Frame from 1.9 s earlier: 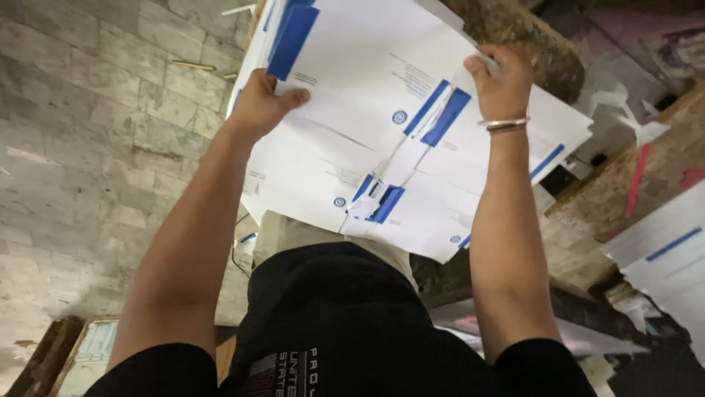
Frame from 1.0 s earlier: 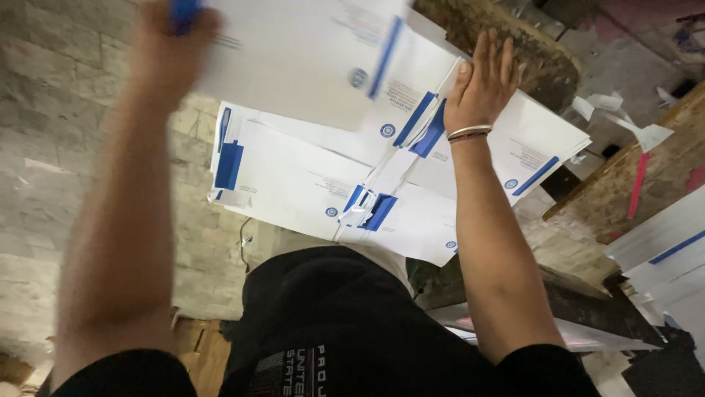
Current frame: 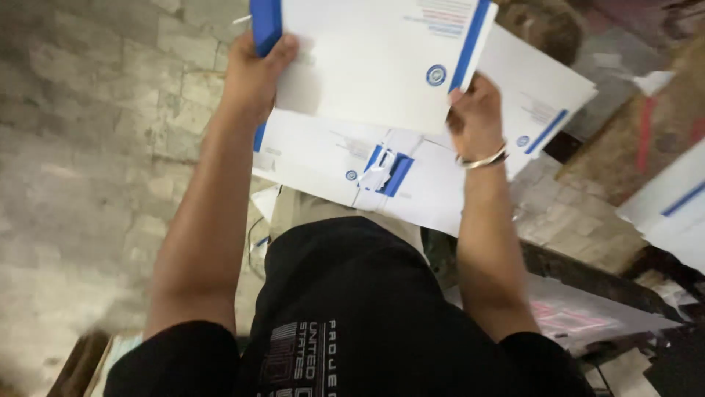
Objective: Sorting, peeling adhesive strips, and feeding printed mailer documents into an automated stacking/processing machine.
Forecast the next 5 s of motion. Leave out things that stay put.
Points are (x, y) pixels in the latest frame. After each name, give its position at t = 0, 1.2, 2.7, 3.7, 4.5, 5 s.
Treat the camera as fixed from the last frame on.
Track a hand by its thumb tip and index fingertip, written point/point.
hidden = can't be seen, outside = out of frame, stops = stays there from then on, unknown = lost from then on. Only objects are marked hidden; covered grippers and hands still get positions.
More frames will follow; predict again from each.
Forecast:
bundle of large white-and-blue envelopes: (374, 39) (400, 129) (392, 97) (472, 140) (474, 151) (489, 144)
left hand: (297, 46)/(297, 52) (323, 111)/(329, 109) (329, 87)/(329, 75) (419, 135)/(415, 96) (407, 116)/(407, 113) (346, 102)/(348, 98)
right hand: (459, 93)/(451, 73) (469, 212)/(467, 197) (495, 191)/(504, 182) (501, 166)/(514, 161) (505, 180)/(517, 167) (504, 182)/(521, 169)

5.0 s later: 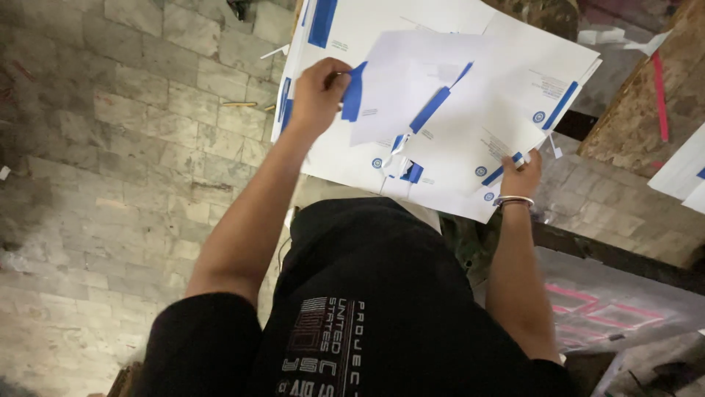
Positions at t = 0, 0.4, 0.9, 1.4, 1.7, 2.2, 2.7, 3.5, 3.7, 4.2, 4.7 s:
bundle of large white-and-blue envelopes: (485, 119) (450, 70) (462, 117) (470, 113) (451, 116) (456, 156) (386, 48) (364, 27) stops
single white-and-blue envelope: (410, 86) (402, 113) (111, 158) (240, 91) (240, 91) (240, 91) (240, 91) (240, 91) (240, 91) (240, 91) hidden
left hand: (347, 81)/(349, 78) (314, 101)/(313, 90) (162, 195)/(143, 212) (416, 95)/(398, 62) (421, 103)/(399, 56) (406, 137)/(421, 127) (307, 72)/(285, 52) (256, 149)/(232, 135) (266, 149)/(221, 122) (238, 141)/(200, 124) (405, 91)/(397, 81)
right hand: (506, 157)/(520, 143) (455, 126)/(465, 113) (490, 144)/(521, 136) (485, 144)/(517, 148) (491, 155)/(495, 157) (483, 181)/(489, 172) (433, 85)/(439, 66) (391, 68)/(422, 37) (344, 117)/(357, 67) (422, 139)/(453, 107) (546, 113)/(587, 113)

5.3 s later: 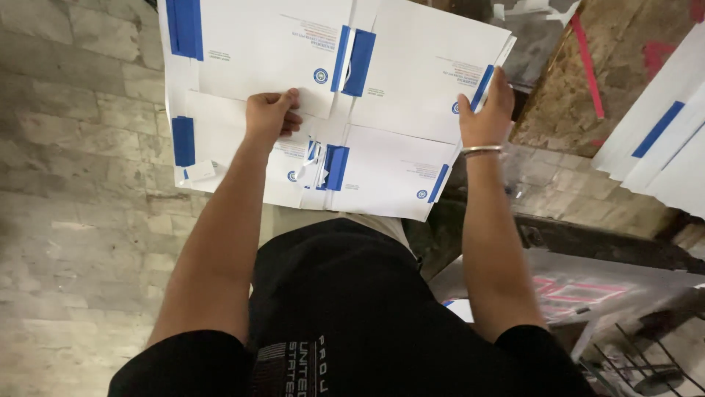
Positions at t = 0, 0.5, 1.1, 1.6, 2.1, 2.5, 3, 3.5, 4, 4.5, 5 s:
bundle of large white-and-blue envelopes: (424, 72) (417, 73) (408, 77) (415, 72) (451, 89) (431, 111) (421, 90) (431, 91) (423, 79) (418, 90) (503, 132)
left hand: (295, 90)/(297, 107) (291, 89)/(292, 107) (282, 89)/(283, 106) (281, 88)/(283, 105) (282, 90)/(274, 97) (369, 78)/(356, 25) (334, 32)/(338, 50) unknown
right hand: (463, 97)/(499, 70) (470, 86)/(481, 78) (452, 111)/(467, 81) (437, 110)/(460, 82) (491, 124)/(496, 109) (474, 128)/(480, 107) (461, 107)/(466, 90) (473, 107)/(482, 88) (467, 93)/(473, 76) (467, 92)/(470, 75) (561, 134)/(567, 126)

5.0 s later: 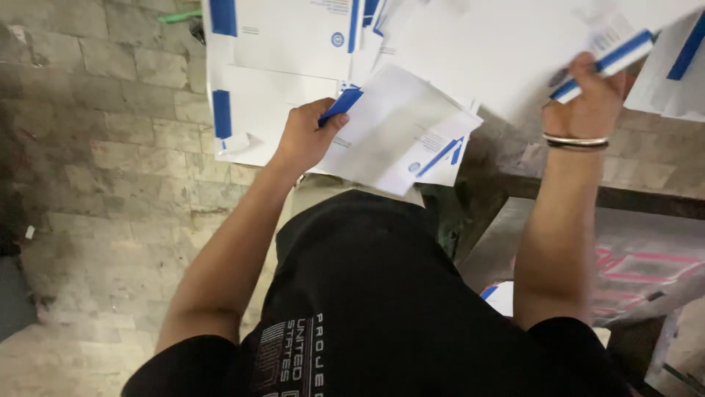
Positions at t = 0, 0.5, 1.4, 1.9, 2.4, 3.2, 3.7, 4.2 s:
bundle of large white-and-blue envelopes: (507, 50) (490, 34) (386, 85) (386, 85) (386, 85) (386, 85) (386, 85) (394, 24)
bundle of small white-and-blue envelopes: (397, 130) (281, 140) (438, 143) (444, 149) (433, 144) (442, 148) (403, 142) (379, 136)
left hand: (343, 118)/(340, 113) (243, 142)/(240, 139) (368, 130)/(370, 117) (376, 137)/(377, 129) (372, 135)/(378, 131) (414, 194)/(426, 140) (345, 162)/(340, 116) (340, 98)/(322, 54)
right hand: (581, 67)/(587, 58) (534, 56)/(543, 45) (499, 149)/(510, 136) (490, 164)/(492, 159) (485, 141)/(481, 123) (476, 152)/(468, 129) (463, 147)/(465, 140) (466, 55)/(500, 27)

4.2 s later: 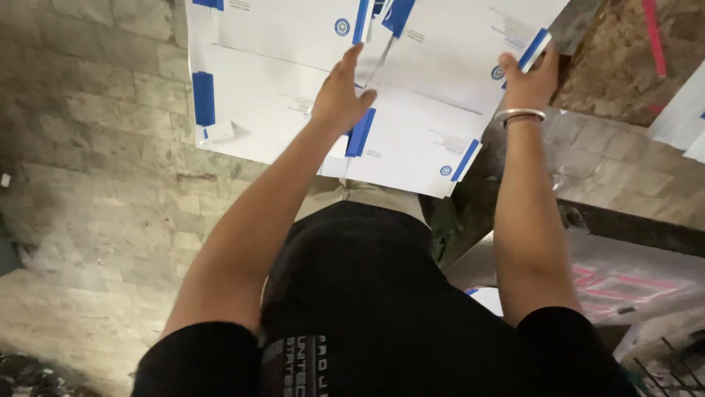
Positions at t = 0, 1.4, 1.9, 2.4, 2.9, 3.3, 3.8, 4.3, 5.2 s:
bundle of large white-and-blue envelopes: (463, 39) (463, 37) (473, 70) stops
bunch of white paper trimmings: hidden outside outside outside outside (379, 10) (357, 2) (392, 33) (406, 61)
left hand: (370, 95)/(357, 44) (304, 119)/(292, 100) (295, 98)/(260, 50) (294, 78)/(269, 14) (265, 61)/(241, 15) (275, 73)/(252, 26) (275, 70)/(252, 23) (271, 69)/(248, 23) (331, 69)/(317, 33)
right hand: (506, 59)/(548, 33) (495, 70)/(513, 61) (379, 65)/(408, 38) (332, 40)/outside (379, 25)/outside (401, 34)/(433, 19) (391, 31)/(404, 37) (433, 40)/(439, 46) (434, 65)/(459, 34)

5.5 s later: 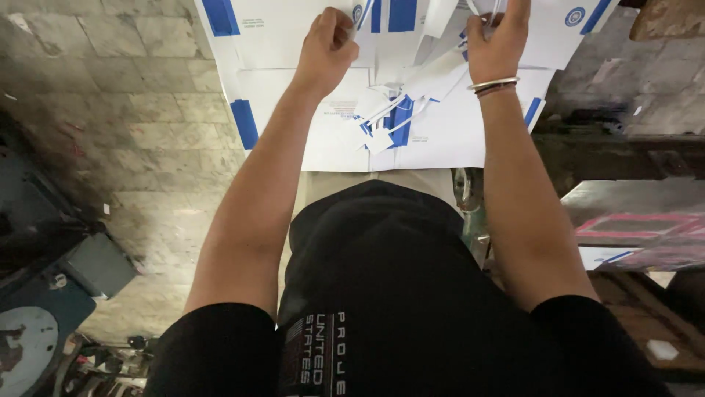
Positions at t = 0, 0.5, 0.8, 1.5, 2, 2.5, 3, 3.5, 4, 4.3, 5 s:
bundle of small white-and-blue envelopes: (325, 121) (325, 121) (325, 121) (325, 121) (325, 121) (325, 121) (309, 123) (321, 121) (323, 118) (324, 128) (320, 123)
white paper offcut strip with tab: hidden hidden (270, 173) (257, 167) (116, 218) (153, 152) stops
bunch of white paper trimmings: (463, 39) (448, 29) stops
left hand: (351, 46)/(346, 26) (338, 94)/(331, 73) (279, 146)/(255, 127) (233, 158)/(238, 163) (113, 208)/(110, 225) (277, 157)/(280, 154) (313, 151)/(306, 140) (327, 150)/(322, 146) (332, 161)/(330, 162) (318, 173)/(320, 173) (318, 174)/(320, 177)
right hand: (475, 17)/outside (429, 40)/outside (392, 150)/(393, 114) (398, 167)/(390, 139) (390, 171)/(386, 136) (389, 163)/(387, 138) (379, 170)/(381, 133) (363, 139)/(365, 120) (338, 115)/(341, 105) (315, 105)/(348, 111) (315, 89)/(350, 109)

